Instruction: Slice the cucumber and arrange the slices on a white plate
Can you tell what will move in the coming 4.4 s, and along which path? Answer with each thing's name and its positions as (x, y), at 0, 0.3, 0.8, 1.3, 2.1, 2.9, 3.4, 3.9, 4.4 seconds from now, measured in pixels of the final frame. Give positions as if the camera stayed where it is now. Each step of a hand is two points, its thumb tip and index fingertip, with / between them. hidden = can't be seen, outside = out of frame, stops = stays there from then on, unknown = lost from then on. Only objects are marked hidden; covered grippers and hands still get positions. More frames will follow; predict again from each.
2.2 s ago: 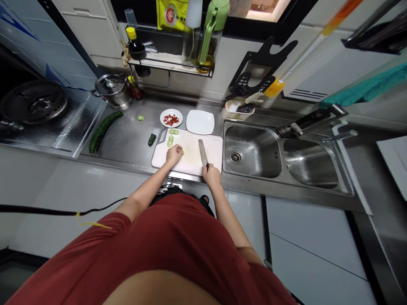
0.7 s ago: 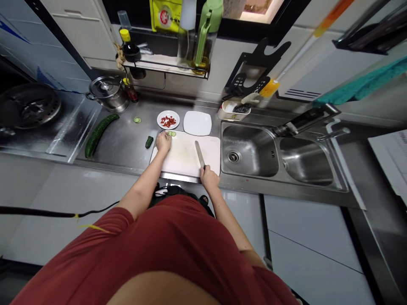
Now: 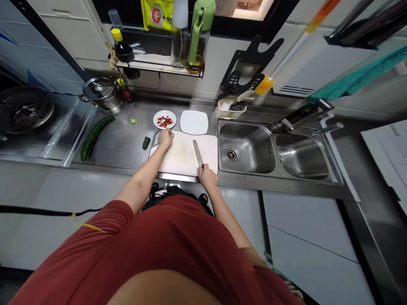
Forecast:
cleaver with black handle: (198, 156) (198, 155) (198, 156) (193, 159) (191, 163) (189, 161) stops
cucumber slice: (172, 135) (178, 146) (182, 148) stops
left hand: (172, 135)/(172, 134) (177, 144)/(180, 143) (182, 146)/(184, 146) (178, 147)/(179, 147) stops
right hand: (200, 168)/(204, 169) (200, 168)/(204, 168) (200, 167)/(204, 168) (198, 171)/(202, 170) (196, 175)/(199, 175) (194, 172)/(197, 171) stops

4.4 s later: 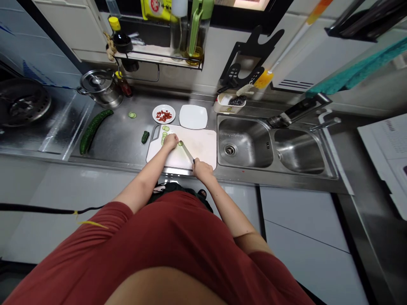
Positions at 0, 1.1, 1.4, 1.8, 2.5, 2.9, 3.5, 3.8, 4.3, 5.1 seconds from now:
cleaver with black handle: (188, 153) (189, 154) (188, 154) (191, 158) (195, 156) (198, 153) stops
cucumber slice: (180, 143) (180, 144) (181, 143) (181, 143) (181, 143) (180, 143) (182, 143) (181, 144) (167, 145) (164, 144)
left hand: (177, 141)/(178, 141) (178, 142)/(178, 141) (178, 142)/(178, 141) (177, 141)/(178, 141) (179, 145)/(179, 140) (180, 144)/(180, 142) (180, 143)/(181, 142) (180, 146)/(181, 143) (168, 146)/(167, 145) (161, 142)/(162, 139)
right hand: (194, 164)/(196, 163) (194, 165)/(196, 164) (194, 165)/(196, 165) (196, 170)/(199, 169) (199, 169)/(203, 169) (200, 164)/(204, 166) stops

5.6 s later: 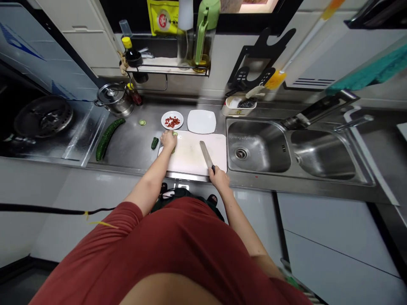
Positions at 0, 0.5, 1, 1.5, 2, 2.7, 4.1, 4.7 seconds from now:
cleaver with black handle: (207, 156) (206, 156) (207, 156) (206, 156) (199, 161) stops
cucumber slice: (176, 134) (176, 134) (189, 149) stops
left hand: (175, 135)/(173, 133) (177, 135)/(176, 133) (189, 147)/(191, 147) (187, 146)/(189, 145) stops
right hand: (210, 169)/(213, 171) (210, 169)/(214, 171) (210, 169)/(213, 171) (210, 169)/(213, 171) (204, 172)/(209, 174) (203, 174)/(207, 175) stops

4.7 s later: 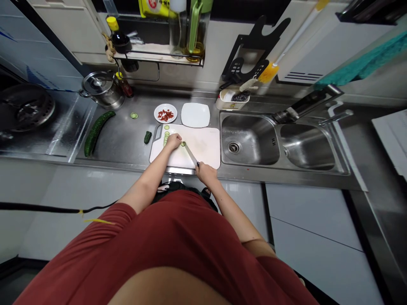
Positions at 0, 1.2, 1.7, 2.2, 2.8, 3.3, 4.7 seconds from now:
cleaver with black handle: (191, 155) (192, 156) (192, 155) (192, 157) (194, 159) (203, 152) (201, 149)
cucumber slice: (183, 144) (183, 144) (183, 143) (183, 143) (183, 143) (184, 143) (165, 147)
left hand: (180, 142)/(181, 140) (180, 142)/(181, 140) (180, 142)/(181, 140) (180, 142)/(181, 140) (180, 143)/(182, 140) (183, 145)/(183, 142) (164, 146)/(163, 147)
right hand: (197, 166)/(200, 167) (197, 168)/(200, 169) (196, 166)/(200, 166) (198, 168)/(201, 169) (200, 172)/(204, 173) (206, 163)/(210, 166) (204, 161)/(208, 163)

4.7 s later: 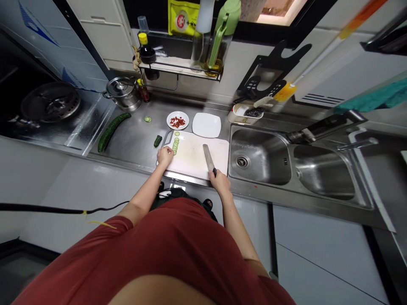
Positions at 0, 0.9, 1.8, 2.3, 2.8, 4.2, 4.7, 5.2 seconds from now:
cleaver with black handle: (209, 159) (209, 159) (209, 159) (209, 159) (208, 159) (203, 165) stops
cucumber slice: (177, 133) (177, 133) (186, 139) (192, 151) stops
left hand: (172, 152)/(171, 152) (177, 136)/(176, 133) (184, 139)/(184, 136) (191, 151)/(192, 150) (189, 149)/(189, 148) stops

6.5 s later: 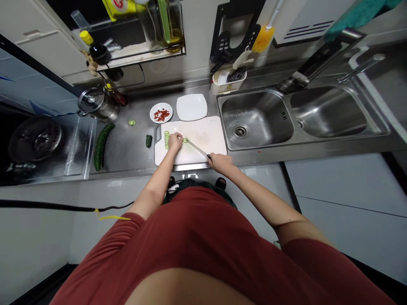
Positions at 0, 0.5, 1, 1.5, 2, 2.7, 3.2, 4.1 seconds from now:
cleaver with black handle: (199, 150) (201, 152) (199, 150) (207, 143) (205, 144) (214, 138) stops
cucumber slice: (185, 140) (186, 140) (185, 140) (185, 139) (185, 140) (168, 149) (167, 150) hidden
left hand: (182, 138)/(182, 137) (182, 138)/(182, 137) (182, 138)/(181, 137) (185, 141)/(183, 137) (185, 142)/(184, 140) (169, 149)/(167, 150) (165, 149)/(164, 147) (180, 123)/(177, 121)
right hand: (208, 160)/(211, 159) (210, 162)/(214, 161) (207, 160)/(210, 159) (213, 156)/(218, 156) (210, 156)/(215, 156) (217, 148)/(221, 149) (219, 146)/(222, 149) (221, 145)/(228, 144)

